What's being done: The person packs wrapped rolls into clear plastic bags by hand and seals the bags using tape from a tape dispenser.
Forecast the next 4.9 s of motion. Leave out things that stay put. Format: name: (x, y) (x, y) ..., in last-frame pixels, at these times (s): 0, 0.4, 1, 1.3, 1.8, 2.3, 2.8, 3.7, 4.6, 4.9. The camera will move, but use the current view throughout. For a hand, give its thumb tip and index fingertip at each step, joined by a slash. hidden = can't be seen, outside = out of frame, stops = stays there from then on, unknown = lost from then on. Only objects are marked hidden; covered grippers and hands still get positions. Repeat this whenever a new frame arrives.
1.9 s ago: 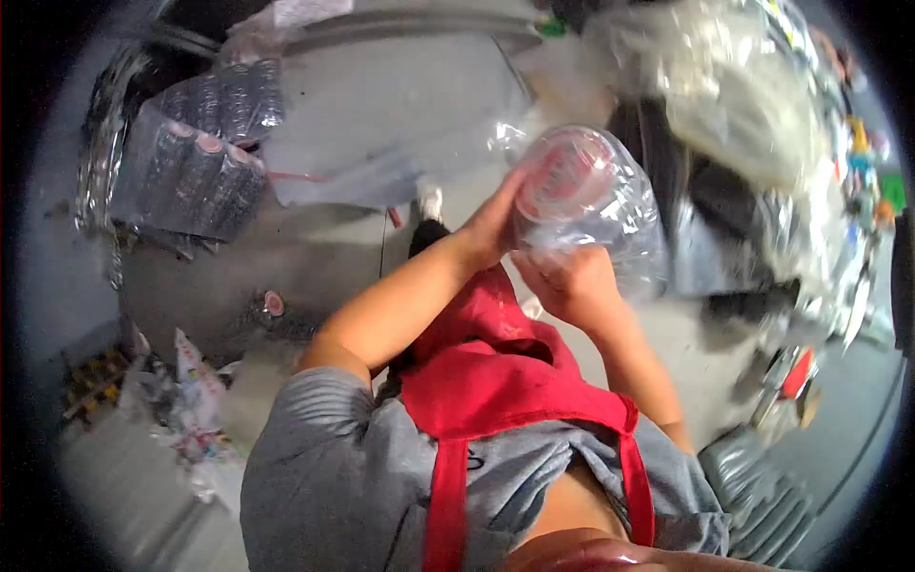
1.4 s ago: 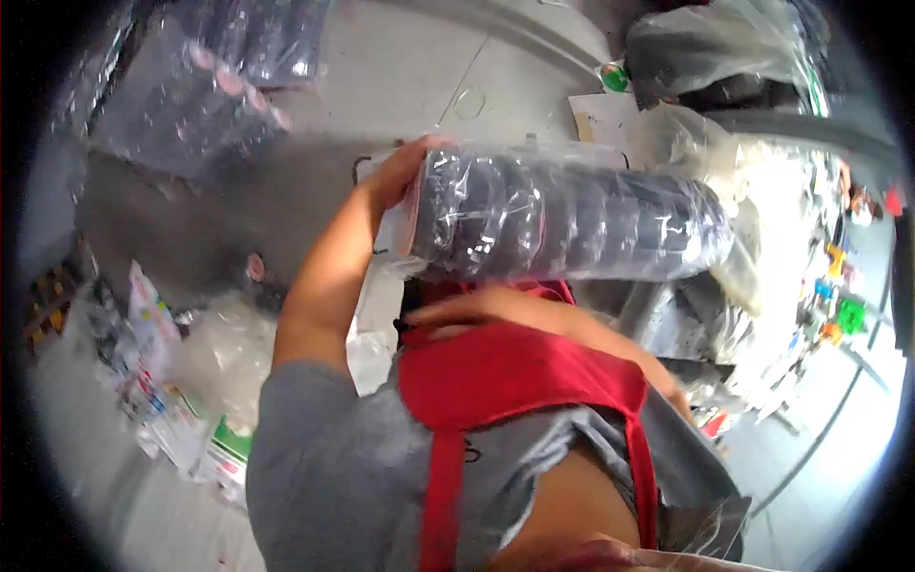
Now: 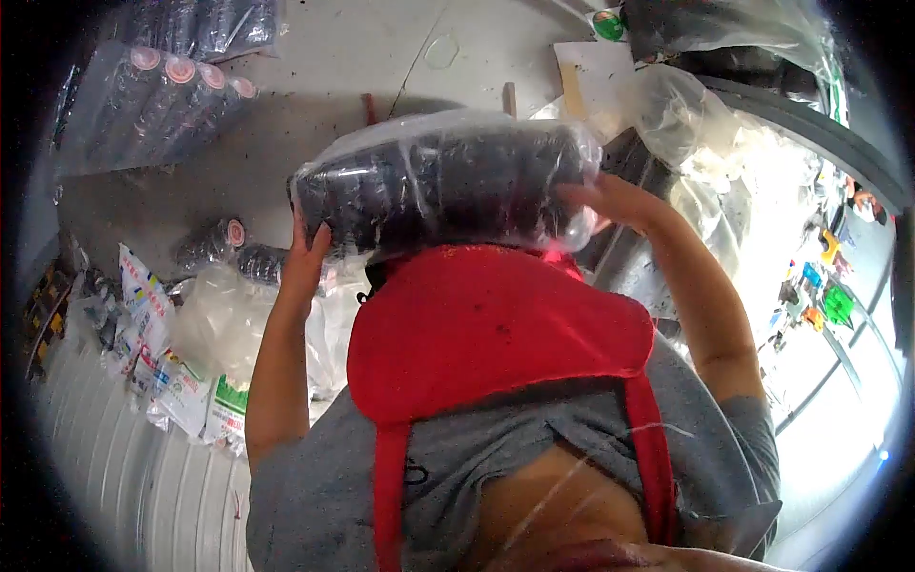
wrapped black roll with red label: (446, 186) (463, 175) (447, 148) (446, 141) (439, 148) (402, 172) stops
wrapped black roll with red label: (263, 263) (263, 263) (263, 263) (263, 263) (263, 263) (263, 263) (263, 263) (346, 311) (529, 267) (493, 254)
large clear plastic bag: (443, 122) (443, 122) (443, 122) (443, 122) (443, 122) (457, 173) (432, 196) stops
left hand: (327, 227)/(305, 208) (354, 198)/(324, 191) (363, 168)/(357, 172) (364, 155)/(362, 166) (393, 173)/(377, 160) (426, 170)/(419, 151) (395, 337)/(389, 335) (315, 343)/(320, 324) (367, 343)/(418, 294) (332, 281)/(374, 241)
right hand: (561, 192)/(564, 193) (556, 162)/(570, 153) (524, 129)/(544, 139) (528, 136)/(540, 143) (497, 153)/(499, 124) (444, 216)/(440, 198) (352, 347)/(355, 342) (391, 366)/(389, 367) (613, 320)/(616, 306) (662, 279)/(654, 266)

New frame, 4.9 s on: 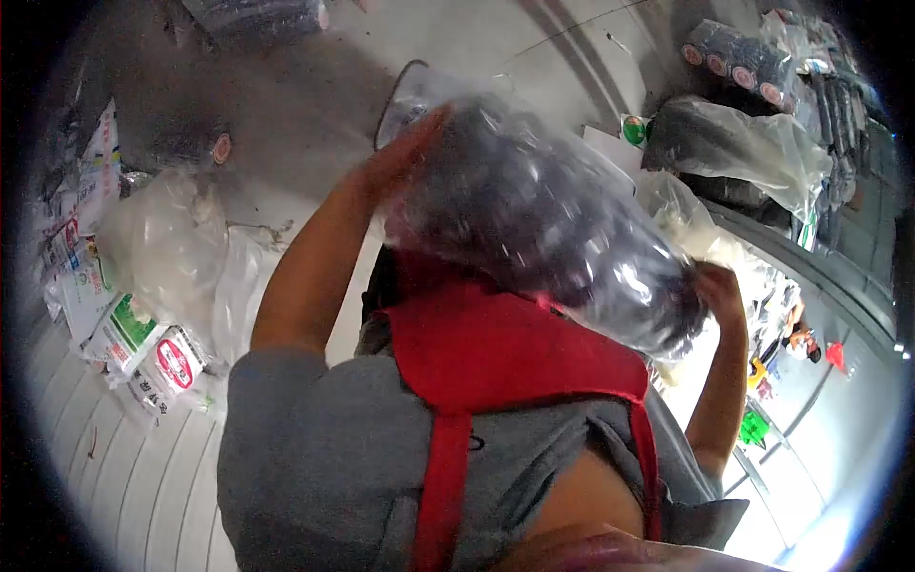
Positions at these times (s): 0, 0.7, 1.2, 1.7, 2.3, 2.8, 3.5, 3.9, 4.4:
wrapped black roll with red label: (543, 222) (538, 205) (498, 176) (480, 179) (476, 184) (476, 171) (503, 177) (500, 169) (483, 178)
left hand: (444, 118)/(480, 129) (375, 145)/(401, 142) (407, 135)/(372, 134) (392, 135)/(374, 139) (420, 148)/(417, 118) (420, 148)/(437, 123) (455, 158)/(480, 117) (451, 151)/(473, 132) (301, 282)/(301, 270)
right hand: (695, 275)/(685, 269) (695, 272)/(693, 225) (611, 246)/(639, 196) (583, 180)/(591, 185) (551, 176)/(558, 161) (515, 165)/(529, 144) (523, 232)/(529, 215) (521, 274)/(526, 254) (410, 279)/(397, 266)

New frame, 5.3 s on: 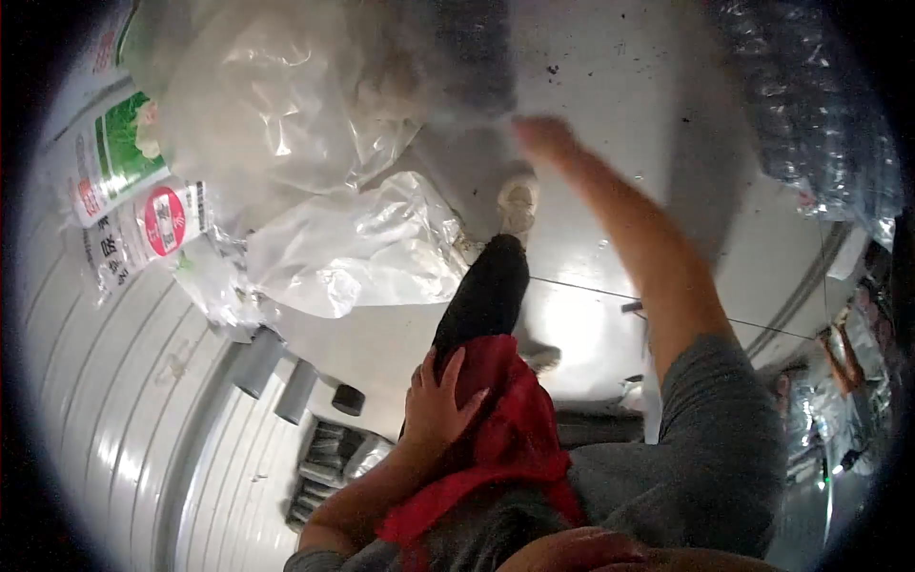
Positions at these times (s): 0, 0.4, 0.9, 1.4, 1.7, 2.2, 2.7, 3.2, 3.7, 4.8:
wrapped black roll with red label: (457, 60) (546, 533) outside outside outside (664, 558) (669, 518) (671, 537) (670, 529) (659, 526)
large clear plastic bag: (672, 499) (672, 499) (672, 499) (672, 499) (672, 499) (672, 499) (672, 499) (672, 499) (672, 499) (657, 522)
left hand: (485, 396)/(461, 348) (503, 490)/(490, 450) outside (673, 566)/(682, 554) (688, 539)/(689, 535) (682, 569)/(687, 543) (682, 515)/(693, 500) (678, 530)/(690, 521) (657, 530)/(680, 525) (647, 523)/(654, 521)
right hand: (527, 139)/(522, 132) (581, 519)/(582, 508) outside outside outside (653, 566)/(659, 544) (669, 517)/(668, 506) (658, 527)/(680, 528) (673, 538)/(679, 535) (638, 536)/(633, 529)

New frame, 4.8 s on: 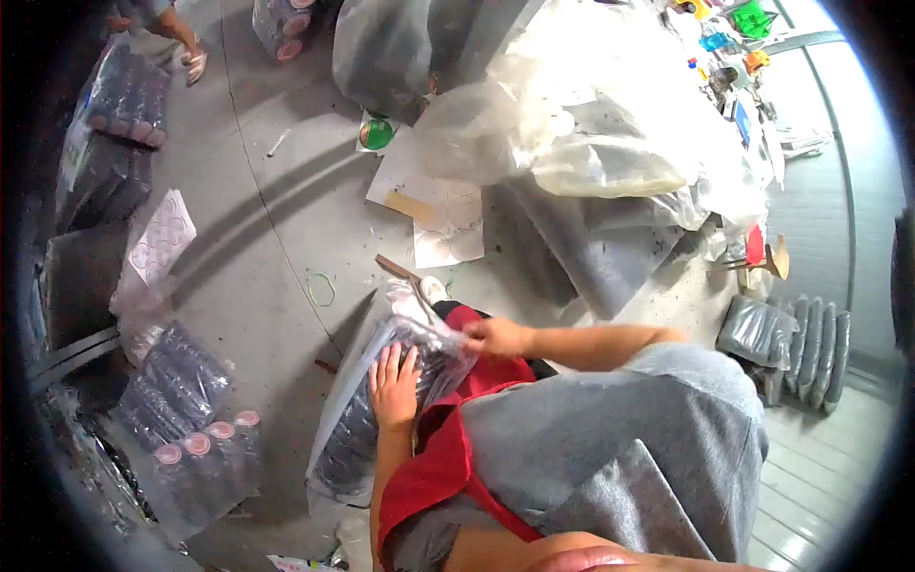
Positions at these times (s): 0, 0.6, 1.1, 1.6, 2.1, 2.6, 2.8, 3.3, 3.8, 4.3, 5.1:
wrapped black roll with red label: (383, 400) (351, 452) (373, 451) (408, 477) (512, 456) (568, 458) (555, 434) (539, 403) (678, 422) (668, 399) (626, 364)
large clear plastic bag: (389, 393) (346, 444) (373, 447) (410, 466) (509, 439) (551, 453) (542, 431) (534, 407) (662, 421) (639, 401) (594, 379)
left hand: (417, 375)/(411, 351) (265, 481)/(269, 474) (288, 454)/(300, 452) (299, 494)/(295, 492) (407, 484)/(414, 479) (558, 484)/(571, 478) (564, 448)/(574, 440) (582, 418)/(595, 399) (572, 442)/(582, 449) (670, 397)/(645, 401) (649, 380)/(649, 381)
right hand: (460, 346)/(465, 348) (385, 450)/(372, 436) (450, 429)/(450, 401) (537, 462)/(529, 462) (587, 494)/(580, 491) (614, 472)/(612, 467) (617, 459)/(615, 453) (622, 445)/(619, 443) (696, 419)/(693, 415) (696, 420)/(689, 420) (754, 193)/(751, 188)

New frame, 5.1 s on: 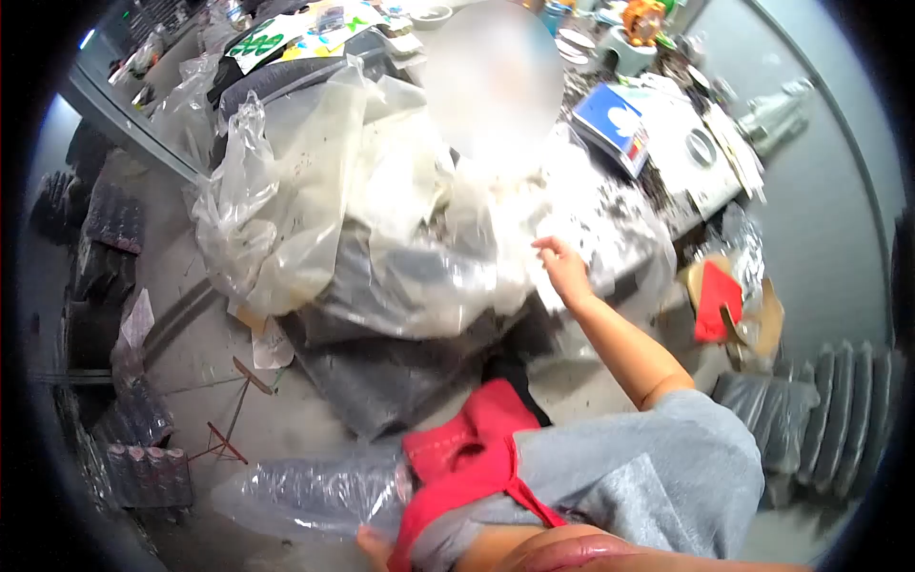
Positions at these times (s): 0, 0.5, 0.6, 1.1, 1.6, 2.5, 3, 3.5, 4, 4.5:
wrapped black roll with red label: (322, 493) (382, 468) (394, 462) (416, 450) (420, 460) (343, 570) outside (181, 565) (162, 559) (174, 552)
large clear plastic bag: (312, 496) (363, 477) (377, 467) (389, 463) (407, 470) outside outside (180, 568) (162, 561) (176, 557)
blue and orange tape dispenser: hidden (500, 77) (498, 76) (515, 97) (526, 93) (344, 529) (253, 482) (165, 556) (139, 520) (132, 531)
left hand: (366, 522)/(373, 524) (427, 491)/(434, 495) (434, 483)/(440, 487) (447, 447)/(451, 451) (468, 486)/(473, 489) outside outside outside (163, 558)/(165, 560) (182, 564)/(182, 563)
right hand: (544, 254)/(538, 246) (500, 113)/(499, 94) (497, 94)/(499, 75) (510, 118)/(521, 111) (548, 125)/(538, 120) (331, 501)/(337, 501) (242, 457)/(249, 460) (155, 543)/(164, 542) (135, 512)/(143, 510) (135, 527)/(134, 523)

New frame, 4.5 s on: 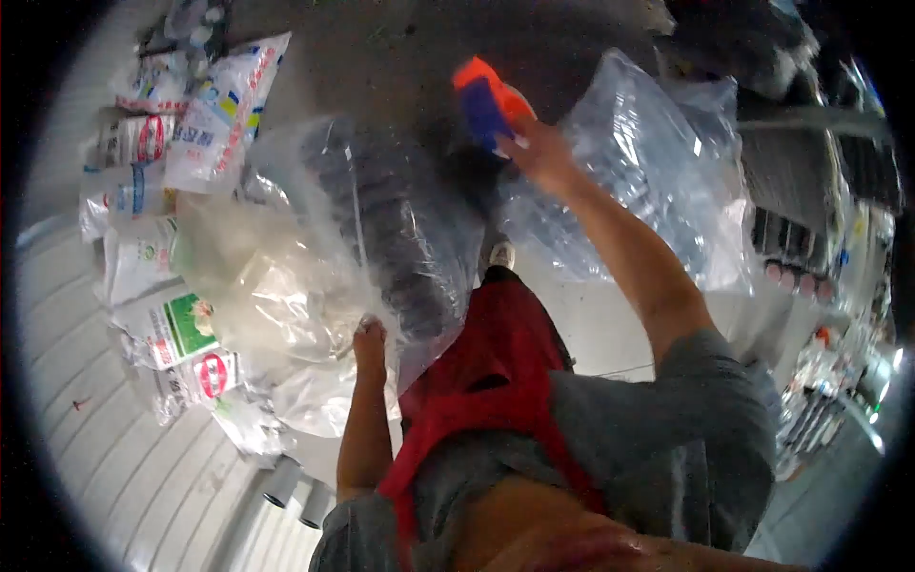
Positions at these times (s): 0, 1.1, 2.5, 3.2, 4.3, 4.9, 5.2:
wrapped black roll with red label: (393, 236) (391, 197) (347, 187) (391, 165) (332, 111) (345, 111) (348, 120)
large clear plastic bag: (375, 236) (401, 194) (373, 148) (403, 164) (337, 114) (355, 109) (367, 124)
blue and orange tape dispenser: (490, 104) (516, 73) (516, 73) (515, 70) (358, 59) (357, 96) (381, 88)
left hand: (372, 316)/(380, 324) (293, 310)/(304, 326) (356, 124)/(358, 118) (374, 175)/(377, 169) (362, 24)/(377, 35) (387, 33)/(392, 35) (409, 55)/(422, 50)
right hand: (503, 138)/(513, 125) (554, 137)/(558, 136) (340, 242)/(332, 207) (512, 66)/(524, 74) (354, 78)/(376, 80) (358, 91)/(373, 113) (388, 90)/(406, 115)

